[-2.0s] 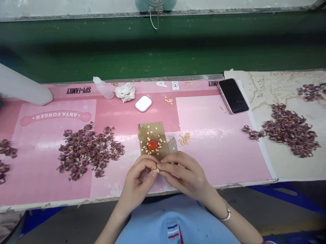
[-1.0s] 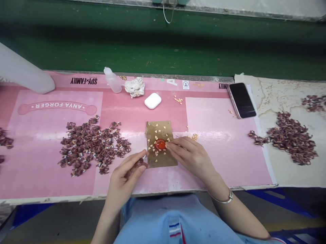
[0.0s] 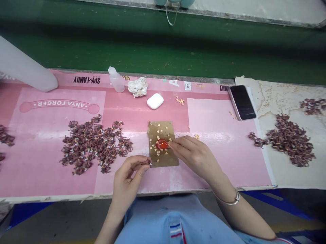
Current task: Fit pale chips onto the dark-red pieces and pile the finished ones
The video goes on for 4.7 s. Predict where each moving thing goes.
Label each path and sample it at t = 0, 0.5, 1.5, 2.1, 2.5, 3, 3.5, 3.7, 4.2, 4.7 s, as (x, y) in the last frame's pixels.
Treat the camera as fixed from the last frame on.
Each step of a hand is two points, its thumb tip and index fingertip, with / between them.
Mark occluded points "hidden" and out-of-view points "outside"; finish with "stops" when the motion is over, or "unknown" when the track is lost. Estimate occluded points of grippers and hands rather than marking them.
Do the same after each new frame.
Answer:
dark-red piece: (147, 163) (151, 165) (166, 172) (227, 167) (236, 164) (249, 140) stops
dark-red piece: hidden hidden hidden hidden hidden hidden (125, 152) (128, 156) (142, 159) hidden
pale chip: (169, 144) (162, 166) (165, 174) (233, 170) (239, 167) hidden hidden hidden hidden hidden
pale chip: hidden hidden hidden hidden hidden hidden hidden hidden (197, 145) (175, 177)
left hand: (145, 164)/(145, 161) (153, 166)/(149, 165) (158, 173)/(165, 179) (133, 154)/(134, 148) (131, 153)/(133, 147) (134, 155)/(134, 152) (129, 156)/(122, 151) (131, 158)/(124, 151) (146, 164)/(146, 163) (171, 173)/(172, 179)
right hand: (174, 146)/(169, 147) (167, 166)/(161, 166) (164, 177)/(153, 161) (230, 175)/(225, 162) (236, 171)/(230, 157) (245, 143)/(244, 137) (201, 139)/(197, 136) (201, 140)/(197, 138) (198, 146)/(200, 146) (174, 179)/(177, 181)

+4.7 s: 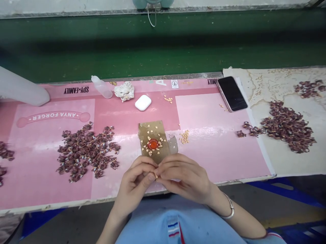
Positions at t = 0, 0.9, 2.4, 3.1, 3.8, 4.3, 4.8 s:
dark-red piece: hidden hidden (138, 167) (142, 170) (157, 176) (234, 133) (228, 133)
pale chip: (156, 176) hidden (152, 161) (145, 163) (154, 179) hidden hidden
left hand: (155, 172)/(158, 178) (151, 164)/(154, 173) (136, 170)/(134, 170) (142, 172)/(138, 174) (153, 175)/(156, 175) (122, 154)/(125, 145) (122, 151)/(124, 154)
right hand: (158, 178)/(155, 180) (158, 169)/(154, 179) (155, 158)/(155, 168) (152, 166)/(151, 176) (160, 176)/(156, 168) (229, 135)/(234, 132) (192, 131)/(186, 131)

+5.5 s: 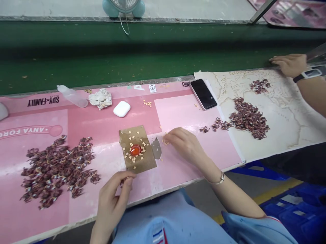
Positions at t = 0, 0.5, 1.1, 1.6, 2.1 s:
dark-red piece: (124, 181) (128, 185) (124, 188) (122, 177) (118, 175)
pale chip: hidden hidden (132, 182) (139, 152) (137, 151)
left hand: (128, 176)/(134, 178) (133, 179)/(138, 187) (132, 177)/(134, 188) (123, 178)/(129, 174) (119, 177)/(118, 174)
right hand: (169, 138)/(163, 141) (143, 179)/(134, 181) (134, 183)/(127, 182) (144, 152)/(136, 154) (145, 150)/(133, 153)

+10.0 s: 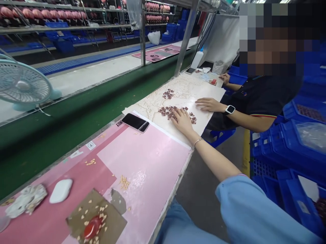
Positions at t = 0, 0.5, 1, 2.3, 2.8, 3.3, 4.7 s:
pale chip: hidden hidden hidden (127, 186) (139, 178) (126, 196) outside
right hand: (171, 118)/(171, 112) (150, 161)/(145, 159) (148, 165)/(145, 162) (131, 185)/(129, 188) (142, 179)/(142, 177) (130, 195)/(127, 192) outside

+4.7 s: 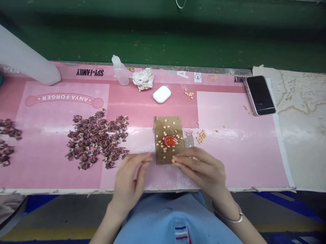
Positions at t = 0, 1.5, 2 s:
pale chip: (174, 161) (164, 175) hidden
left hand: (144, 163)/(150, 157) (154, 166)/(145, 167) (159, 169)/(144, 172)
right hand: (178, 160)/(170, 159) (170, 172)/(161, 173) (176, 180)/(160, 175)

